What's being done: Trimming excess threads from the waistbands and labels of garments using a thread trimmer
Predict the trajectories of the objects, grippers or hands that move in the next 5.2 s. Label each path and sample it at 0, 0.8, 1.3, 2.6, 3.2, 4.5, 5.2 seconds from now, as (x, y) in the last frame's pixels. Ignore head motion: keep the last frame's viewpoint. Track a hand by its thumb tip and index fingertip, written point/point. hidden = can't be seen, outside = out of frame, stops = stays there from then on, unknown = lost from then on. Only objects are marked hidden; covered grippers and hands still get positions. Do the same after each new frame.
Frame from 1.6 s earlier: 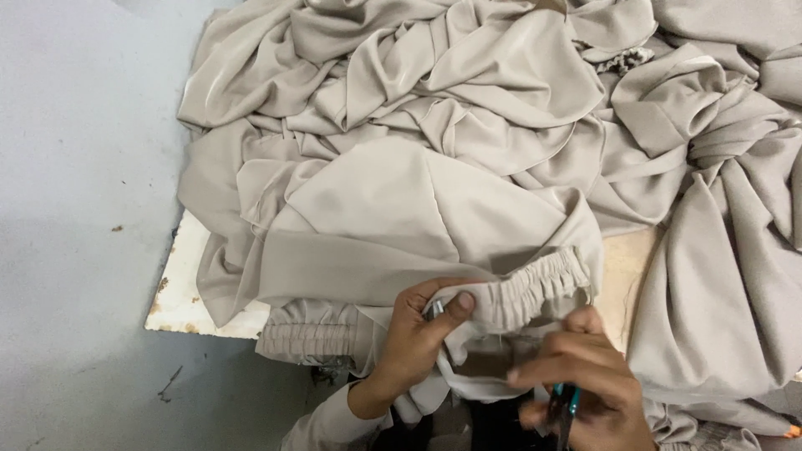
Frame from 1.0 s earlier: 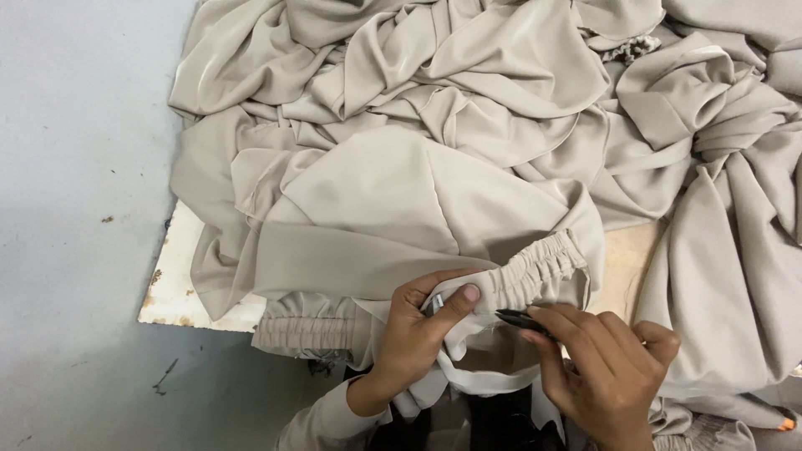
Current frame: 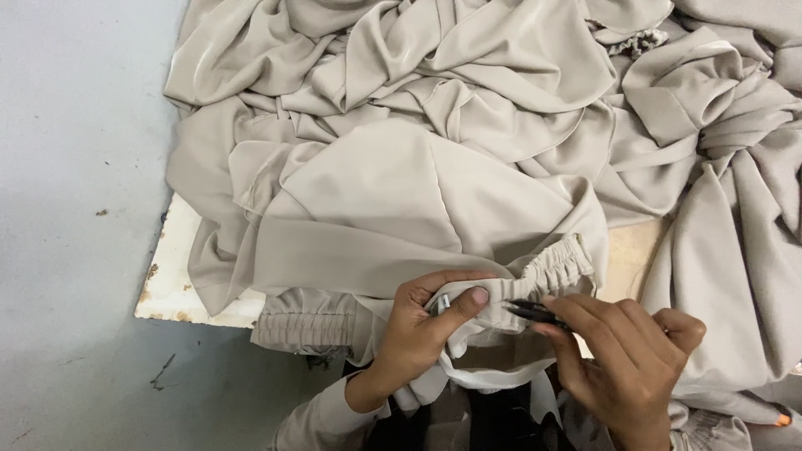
black and teal thread trimmer: (539, 313) (539, 324) (543, 328) (551, 335) (549, 336) (564, 317) (537, 304)
left hand: (488, 290)/(498, 280) (492, 288)/(499, 278) (495, 288)/(502, 275) (485, 293)/(480, 284) (492, 294)/(483, 286) (500, 309)/(457, 290) (507, 317)/(470, 296)
right hand: (538, 309)/(552, 301) (542, 320)/(548, 309) (543, 324)/(553, 314) (558, 333)/(563, 318) (558, 334)/(557, 323) (548, 320)/(559, 298) (537, 301)/(538, 290)

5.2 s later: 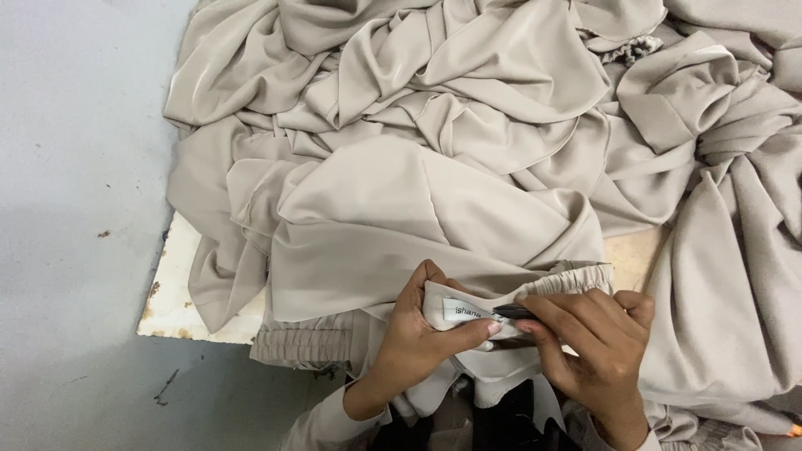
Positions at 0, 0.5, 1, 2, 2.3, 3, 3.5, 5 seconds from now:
black and teal thread trimmer: (524, 313) (510, 324) (506, 337) (510, 339) (510, 339) (507, 337) (583, 327) (575, 366)
left hand: (495, 326)/(458, 305) (499, 331)/(459, 314) (497, 336)/(475, 318) (484, 324)/(459, 332) (489, 326)/(458, 334) (488, 321)/(451, 325) (417, 282)/(463, 270) (461, 319)/(439, 301)
right hand: (524, 310)/(525, 299) (493, 327)/(512, 309) (494, 339)/(510, 322) (494, 343)/(509, 327) (496, 339)/(511, 326) (494, 337)/(511, 330) (542, 321)/(562, 294) (547, 321)/(549, 316)

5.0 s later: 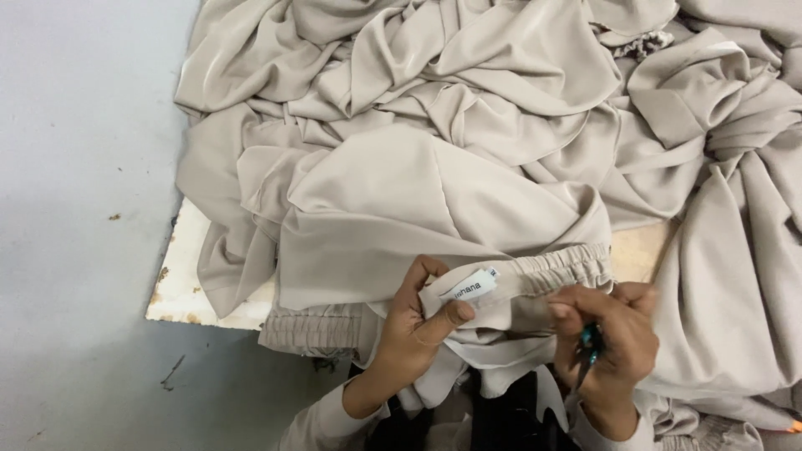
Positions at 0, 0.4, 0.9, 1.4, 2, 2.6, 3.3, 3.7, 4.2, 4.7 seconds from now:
black and teal thread trimmer: (588, 348) (504, 363) (563, 333) (530, 317) (528, 321) (523, 325) (562, 350) (552, 342) (591, 332) (579, 318)
beige trousers with elastic waistband and label: (454, 243) (452, 245) (449, 245) (449, 246) (450, 247) (450, 246) (458, 256) (459, 264) (460, 256) (439, 126)
left hand: (473, 304)/(451, 287) (477, 308)/(491, 288) (481, 297)/(479, 280) (490, 306)/(480, 287) (488, 307)/(478, 286) (488, 311)/(482, 283) (432, 315)/(449, 305) (396, 363)/(379, 367) (512, 343)/(516, 315) outside
right hand: (561, 304)/(561, 301) (511, 315)/(507, 305) (519, 343)/(558, 295) (535, 309)/(541, 306) (534, 314)/(542, 306) (533, 319)/(537, 311) (525, 313)/(507, 314) (573, 294)/(557, 293) (616, 281)/(601, 269) outside

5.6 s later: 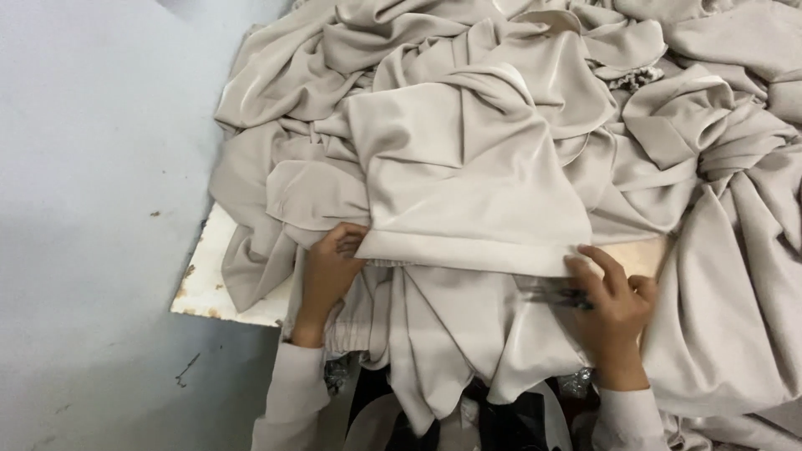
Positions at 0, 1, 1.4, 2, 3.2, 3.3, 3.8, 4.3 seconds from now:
black and teal thread trimmer: (561, 296) (606, 268) (669, 265) (636, 247) (566, 224) (595, 214) (539, 234) (470, 248)
beige trousers with elastic waistband and label: (474, 225) (468, 237) (493, 239) (490, 224) (478, 213) (485, 211) (473, 209) (471, 213)
left hand: (377, 247)/(368, 234) (387, 254)/(392, 249) (403, 225)/(410, 224) (473, 244)/(468, 208) (446, 255)/(466, 222) (460, 244)/(462, 240) (455, 234)/(453, 186) (456, 256)/(461, 223)
right hand: (573, 266)/(563, 261) (589, 251)/(592, 254) (626, 246)/(629, 258) (593, 236)/(644, 225) (573, 232)/(554, 202) (605, 216)/(578, 193) (527, 244)/(529, 224) (465, 257)/(460, 224)

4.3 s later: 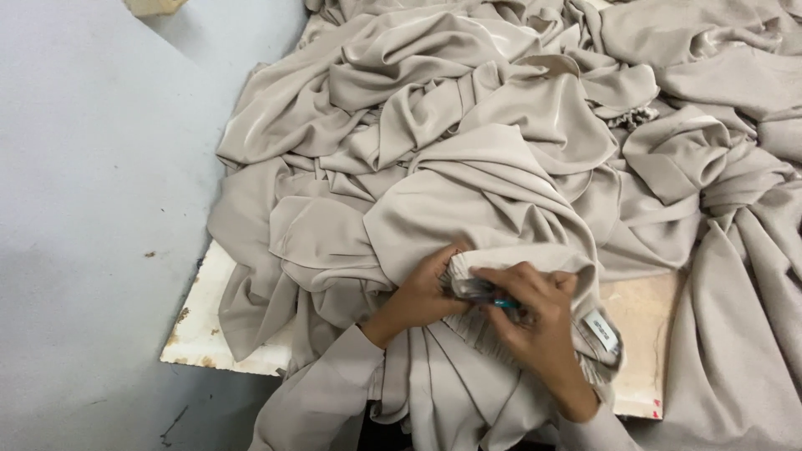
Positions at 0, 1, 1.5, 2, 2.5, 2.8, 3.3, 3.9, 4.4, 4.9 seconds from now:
black and teal thread trimmer: (489, 294) (503, 304) (499, 324) (490, 293) (503, 293) (530, 292) (533, 338) (530, 295) (508, 294) (507, 305)
left hand: (472, 302)/(477, 267) (474, 284)/(470, 270) (446, 296)/(472, 275) (467, 293)/(470, 280) (444, 294)/(473, 285) (447, 292)/(474, 288) (461, 267)/(459, 283) (461, 276)/(460, 295) stops
right hand: (483, 304)/(478, 270) (491, 303)/(495, 300) (476, 331)/(488, 307) (495, 294)/(494, 285) (500, 291)/(499, 287) (490, 314)/(505, 259) (519, 338)/(515, 306) (508, 300)/(520, 283) (503, 289)/(508, 291) (502, 305)/(512, 294)

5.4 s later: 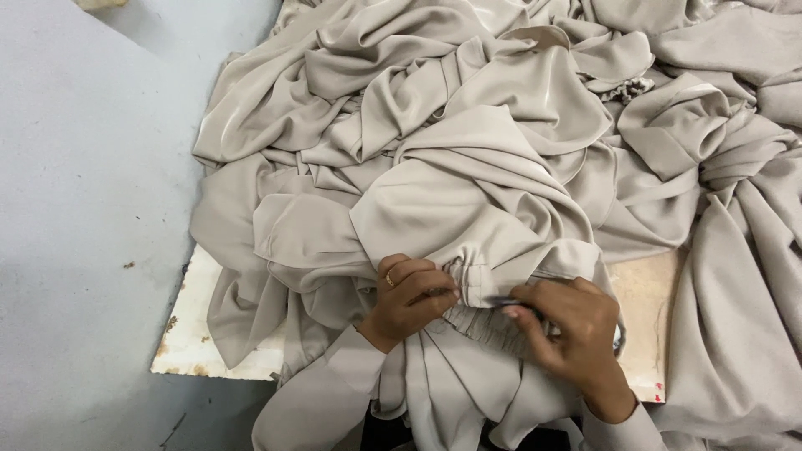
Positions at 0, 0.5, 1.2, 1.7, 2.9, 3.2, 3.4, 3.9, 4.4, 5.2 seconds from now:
black and teal thread trimmer: (506, 302) (522, 285) (601, 262) (537, 277) (522, 320) (539, 311) (560, 310) (601, 285) (713, 288) (489, 279)
beige trousers with elastic waistband and label: (474, 248) (480, 248) (485, 251) (492, 254) (488, 254) (487, 252) (489, 254) (486, 257) (477, 257) (477, 254)
left hand: (452, 277)/(452, 298) (451, 283)/(450, 309) (475, 285)/(481, 288) (480, 289)/(476, 262) (450, 247)/(451, 256) (456, 250)/(460, 263) (463, 258)/(471, 268) (453, 251)/(454, 260) (426, 233)/(430, 250) (469, 286)/(449, 264)
right hand: (506, 304)/(507, 298) (501, 278)/(514, 282) (564, 269)/(554, 252) (497, 282)/(497, 244) (500, 290)/(497, 280) (535, 314)/(511, 275) (516, 302)/(515, 293) (584, 271)/(581, 258) (692, 260)/(709, 260) (516, 273)/(498, 268)

